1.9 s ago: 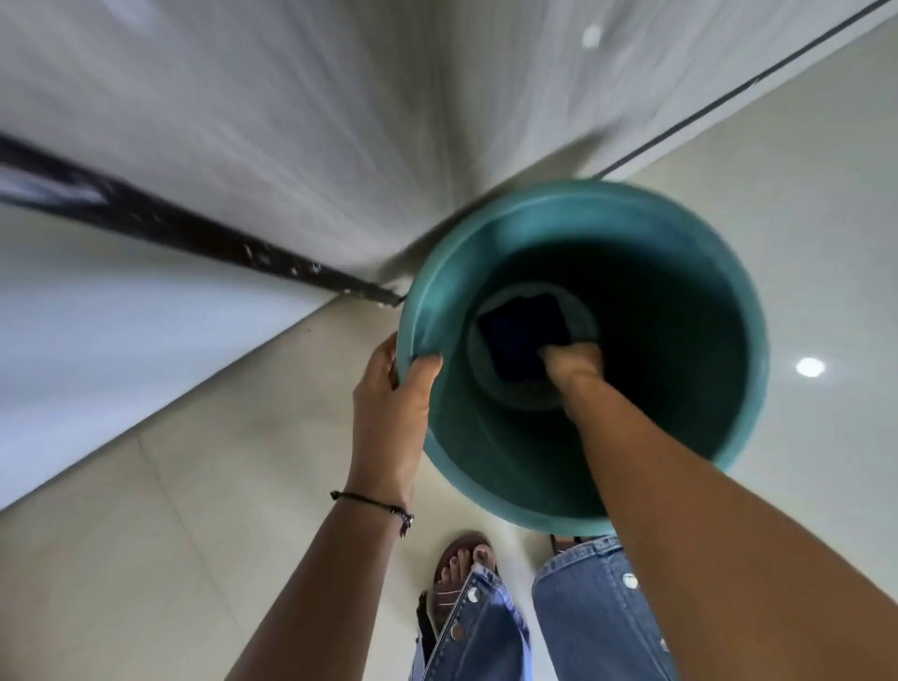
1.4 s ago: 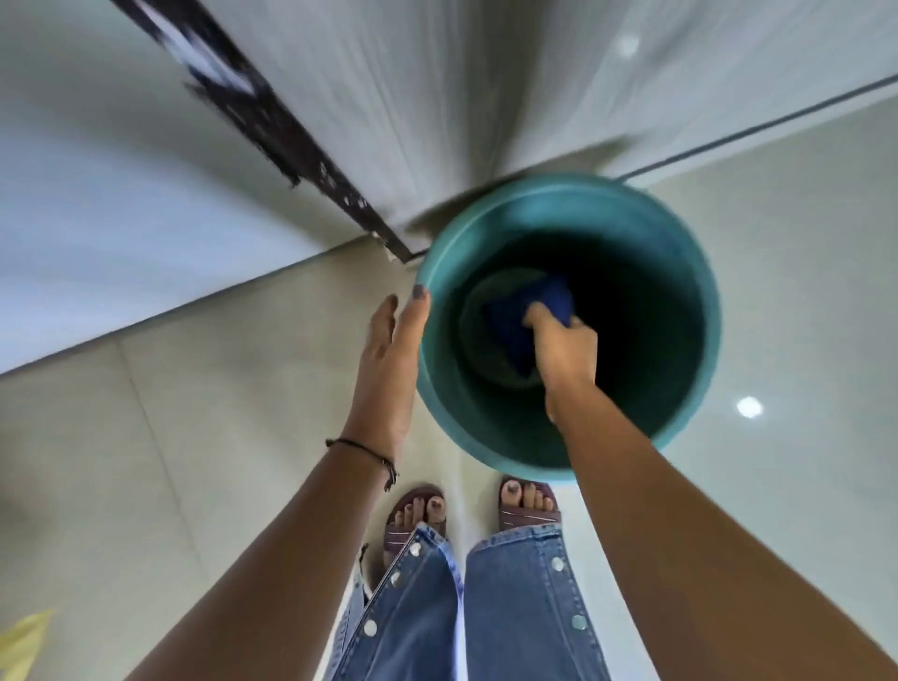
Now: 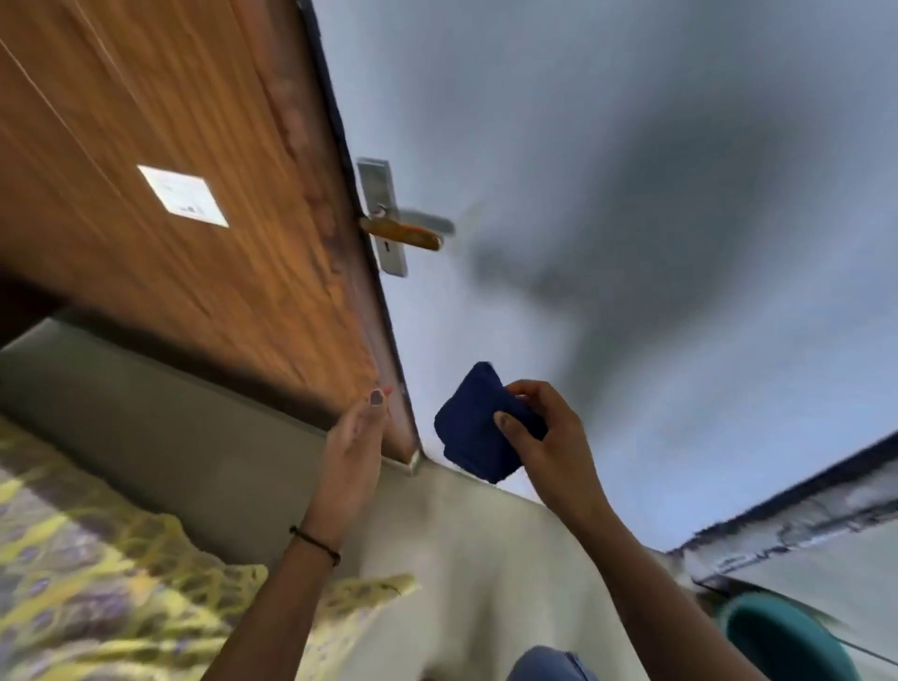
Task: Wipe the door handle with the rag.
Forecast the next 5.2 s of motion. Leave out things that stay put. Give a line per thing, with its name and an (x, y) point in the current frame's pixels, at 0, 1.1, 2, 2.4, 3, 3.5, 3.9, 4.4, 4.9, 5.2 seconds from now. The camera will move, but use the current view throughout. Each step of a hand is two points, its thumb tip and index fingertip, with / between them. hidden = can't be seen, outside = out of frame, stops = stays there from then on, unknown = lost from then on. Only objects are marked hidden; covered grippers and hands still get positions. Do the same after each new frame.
dark blue rag: (483, 423) (358, 220) (352, 208) (398, 226) (374, 225) (408, 233) (407, 230) (423, 243) (370, 245) (421, 249)
left hand: (380, 391)/(397, 378) (312, 163)/(269, 98) (317, 171)/(275, 110) (319, 175)/(277, 112) stops
right hand: (504, 417)/(501, 397) (368, 222)/(368, 202) (340, 209)/(360, 194) (390, 227)/(408, 207) (370, 222)/(388, 200) (399, 232)/(417, 212) (400, 235)/(417, 213) (421, 234)/(449, 230) (378, 237)/(384, 238) (432, 243)/(431, 242)

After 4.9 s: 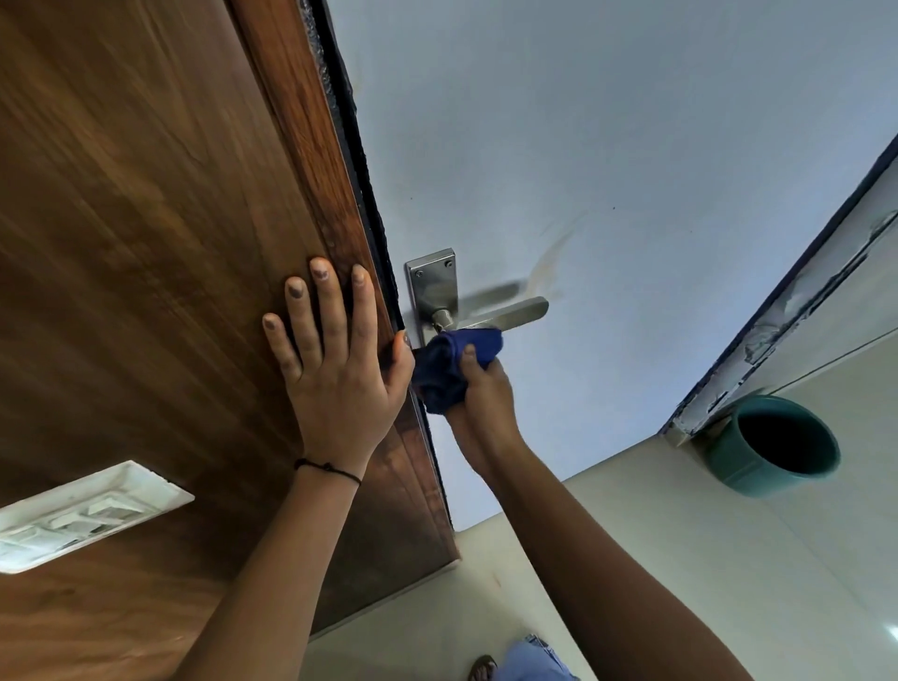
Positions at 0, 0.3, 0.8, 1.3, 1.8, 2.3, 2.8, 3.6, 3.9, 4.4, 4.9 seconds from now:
dark blue rag: (453, 365) (527, 329) (446, 364) (486, 367) (459, 326) (460, 333) (503, 361) (434, 326) (464, 325) (478, 325) (537, 322)
right hand: (468, 349)/(453, 347) (544, 314)/(521, 316) (455, 346)/(443, 346) (487, 363)/(507, 347) (433, 376)/(416, 341) (454, 396)/(427, 360) (524, 390)/(495, 382) (437, 345)/(418, 317) (478, 338)/(462, 299) (485, 336)/(470, 303) (543, 320)/(541, 292)

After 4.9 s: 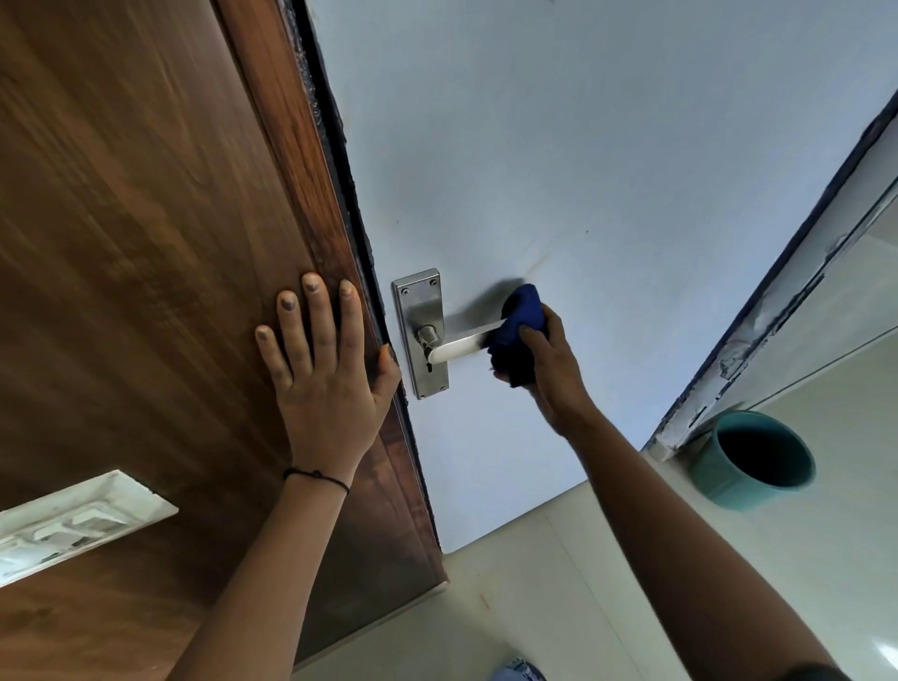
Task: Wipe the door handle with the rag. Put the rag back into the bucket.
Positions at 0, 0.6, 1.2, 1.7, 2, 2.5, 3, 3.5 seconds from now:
dark blue rag: (516, 336) (427, 397) (475, 366) (420, 382) (558, 420) outside outside (867, 397)
left hand: (379, 338)/(339, 282) (379, 339)/(339, 282) (378, 338)/(338, 283) (376, 339)/(337, 282) (429, 355)/(367, 298) outside outside (851, 402)/(856, 396)
right hand: (522, 334)/(519, 308) (438, 382)/(443, 365) (474, 378)/(490, 335) (423, 398)/(420, 355) (561, 423)/(571, 385) outside outside (888, 412)/(883, 402)

